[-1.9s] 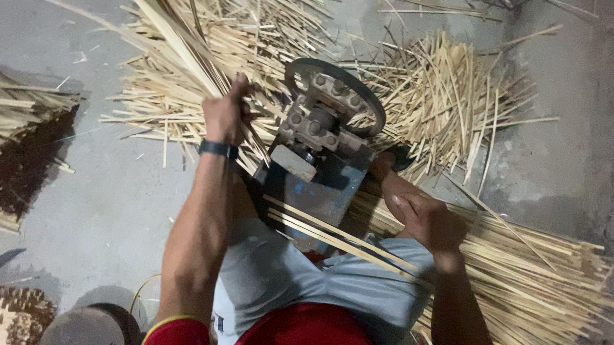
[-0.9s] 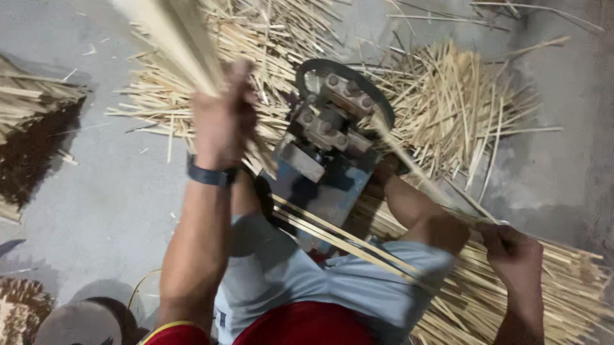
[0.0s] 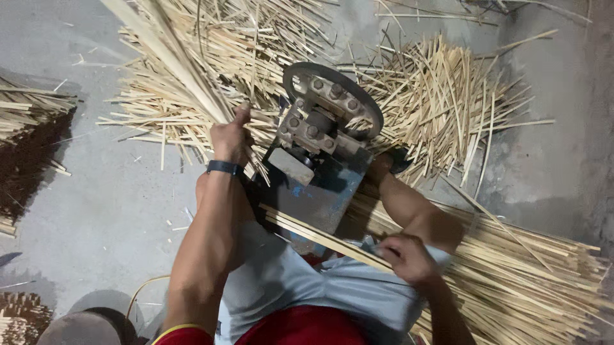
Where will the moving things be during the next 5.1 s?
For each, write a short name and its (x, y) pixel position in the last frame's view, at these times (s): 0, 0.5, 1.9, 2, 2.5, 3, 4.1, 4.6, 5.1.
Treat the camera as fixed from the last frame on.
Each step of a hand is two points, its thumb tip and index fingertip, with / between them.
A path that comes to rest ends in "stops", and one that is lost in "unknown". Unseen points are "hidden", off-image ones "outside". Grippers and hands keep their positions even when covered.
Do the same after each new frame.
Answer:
bunch of thin pale bamboo strips: (182, 69) (160, 68) (180, 64) (185, 64) (190, 61) (208, 40) (173, 62) (164, 62) (190, 53)
single bamboo strip: (331, 238) (358, 212) hidden hidden hidden hidden hidden hidden hidden
single bamboo strip: (336, 247) (336, 247) (402, 198) (398, 194) (339, 159) (272, 103) (352, 167) hidden hidden
single bamboo strip: (345, 247) (345, 247) (345, 247) (345, 247) (345, 247) (345, 247) (345, 247) (396, 203) (371, 176)
left hand: (246, 104)/(247, 118) (223, 100)/(225, 109) (242, 100)/(243, 108) (246, 101)/(246, 107) (250, 97)/(252, 100) (262, 96)/(265, 93) (237, 106)/(238, 114) (231, 104)/(229, 109) (254, 94)/(255, 106)
right hand: (377, 251)/(377, 248) (418, 235)/(417, 234) (440, 232)/(438, 226) (434, 222)/(436, 224) (390, 211)/(395, 204) (379, 206)/(379, 187) (392, 197)/(397, 196) (421, 227)/(419, 223) (385, 195)/(391, 183)

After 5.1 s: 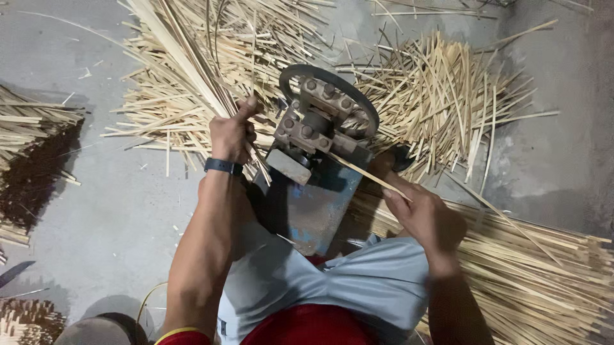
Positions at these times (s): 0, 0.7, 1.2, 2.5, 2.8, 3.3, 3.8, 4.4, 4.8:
bunch of thin pale bamboo strips: (190, 62) (168, 41) (268, 71) (175, 79) (312, 88) (493, 140) hidden hidden hidden
single bamboo strip: (365, 173) (222, 113) (321, 148) hidden hidden hidden hidden hidden hidden
thick bundle of bamboo strips: (523, 280) (523, 280) (523, 280) (523, 280) (523, 280) (523, 280) (523, 280) outside (603, 283)
left hand: (253, 99)/(255, 110) (214, 56)/(216, 68) (315, 130)/(318, 126) (233, 96)/(239, 113) (318, 180)/(327, 161) (398, 236)/(394, 168) (433, 238)/(452, 206) (514, 229)/(546, 223) (497, 242)/(502, 236)
right hand: (386, 194)/(392, 181) (387, 210)/(389, 199) (350, 181)/(349, 159) (385, 222)/(385, 216) (367, 222)/(379, 188) (523, 113)/(517, 100) (476, 291)/(479, 306) (453, 271)/(468, 322) (451, 271)/(466, 318)

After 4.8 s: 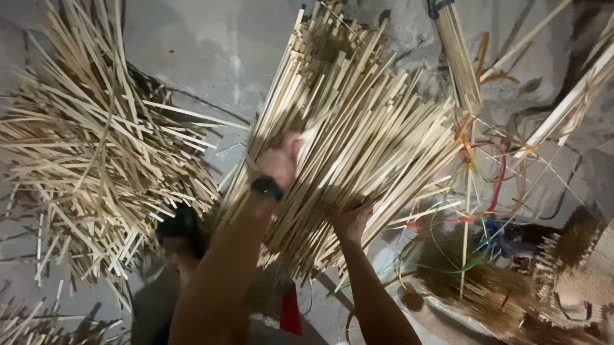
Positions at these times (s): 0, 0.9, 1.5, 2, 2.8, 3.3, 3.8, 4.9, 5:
thick bundle of bamboo strips: (326, 172) (346, 181) (335, 183) (383, 203) outside outside outside outside outside
handful of loose bamboo strips: hidden hidden hidden hidden hidden (272, 226) (272, 226) (287, 222) (290, 218)
left hand: (295, 146)/(291, 127) (338, 217)/(299, 172) (325, 219)/(294, 170) (371, 266)/(317, 201) outside/(340, 341) outside outside outside outside
right hand: (324, 196)/(376, 187) (330, 191)/(336, 188) (319, 197)/(345, 160) (366, 214)/(372, 177) outside/(316, 341) outside outside (280, 240)/(285, 237) (295, 228)/(304, 232)

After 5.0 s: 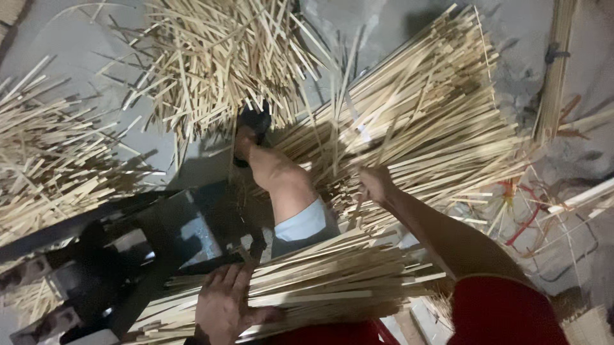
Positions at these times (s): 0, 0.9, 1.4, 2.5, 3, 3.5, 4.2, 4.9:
thick bundle of bamboo strips: (288, 287) (299, 276) (295, 282) (296, 274) (279, 295) (272, 297) (267, 289) (267, 289)
handful of loose bamboo strips: (357, 149) (331, 91) (356, 102) (458, 104) (312, 110) hidden hidden hidden
single bamboo strip: hidden hidden hidden hidden hidden hidden (257, 233) (254, 191)
left hand: (276, 310)/(250, 259) (250, 276)/(246, 268) (240, 279)/(243, 263) (280, 302)/(248, 252) (289, 285)/(265, 243) (178, 323)/(147, 341) (185, 300)/(185, 287) (146, 298)/(149, 291)
right hand: (352, 161)/(355, 170) (300, 120)/(348, 89) (363, 122)/(397, 133) (435, 92)/(434, 111) (385, 166)/(376, 146) (292, 254)/(275, 221) (293, 219)/(290, 213) (293, 182)/(293, 170)

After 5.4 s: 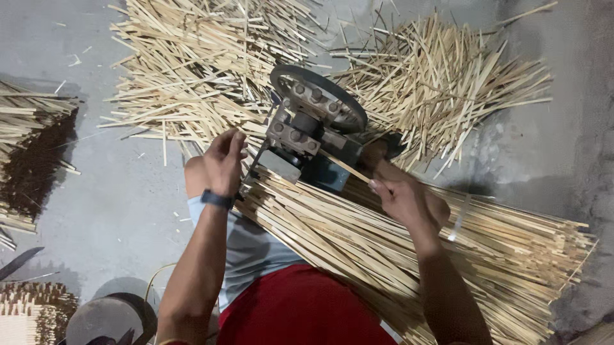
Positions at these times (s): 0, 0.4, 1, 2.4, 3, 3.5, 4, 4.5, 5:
single bamboo strip: (336, 161) (201, 93) hidden hidden hidden hidden hidden hidden hidden
single bamboo strip: hidden hidden (371, 187) (134, 49) (190, 57) (136, 57) (185, 61) hidden hidden
single bamboo strip: hidden hidden hidden (377, 203) (338, 163) (281, 114) (206, 51) hidden hidden
single bamboo strip: hidden hidden hidden hidden hidden (380, 185) (334, 160) (126, 58) hidden
left hand: (239, 128)/(238, 125) (232, 90)/(242, 89) (194, 68)/(203, 74) (189, 93)/(205, 90) (239, 100)/(246, 102) (184, 84)/(199, 83) (242, 101)/(245, 109) (206, 80)/(219, 88) (203, 97)/(218, 102)
right hand: (373, 186)/(376, 198) (370, 214)/(370, 210) (409, 204)/(407, 203) (427, 222)/(429, 225) (381, 208)/(383, 193) (409, 203)/(410, 203) (365, 181)/(366, 173) (381, 215)/(379, 211) (394, 215)/(393, 214)

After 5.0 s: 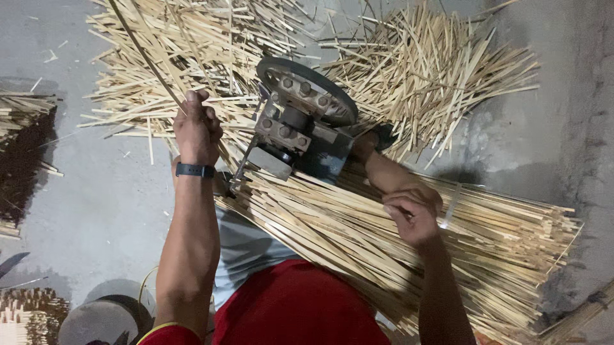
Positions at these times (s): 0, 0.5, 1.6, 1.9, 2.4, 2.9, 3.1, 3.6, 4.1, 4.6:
single bamboo strip: (355, 195) (342, 164) hidden hidden hidden hidden hidden hidden hidden hidden
single bamboo strip: hidden hidden hidden (342, 199) (362, 172) (319, 148) (181, 67) (341, 15) (340, 86) (375, 176)
small bunch of thin bamboo strips: (152, 62) (179, 69) (182, 71) (191, 79) (176, 72) (180, 63) (154, 54) (271, 46) (192, 57) (145, 63)
left hand: (188, 92)/(205, 97) (224, 99)/(224, 103) (218, 96)/(222, 104) (222, 98)/(225, 107) (217, 97)/(218, 106) (230, 95)/(235, 98) (204, 71)/(215, 81) (314, 76)/(314, 63) (248, 66)/(264, 71) (193, 92)/(199, 98)
right hand: (388, 207)/(386, 206) (364, 183)/(363, 172) (362, 186)/(367, 177) (365, 210)/(365, 205) (392, 192)/(390, 188) (359, 174)/(364, 165) (358, 176)/(361, 166) (352, 153)/(363, 112) (420, 167)/(417, 165) (430, 204)/(425, 204)

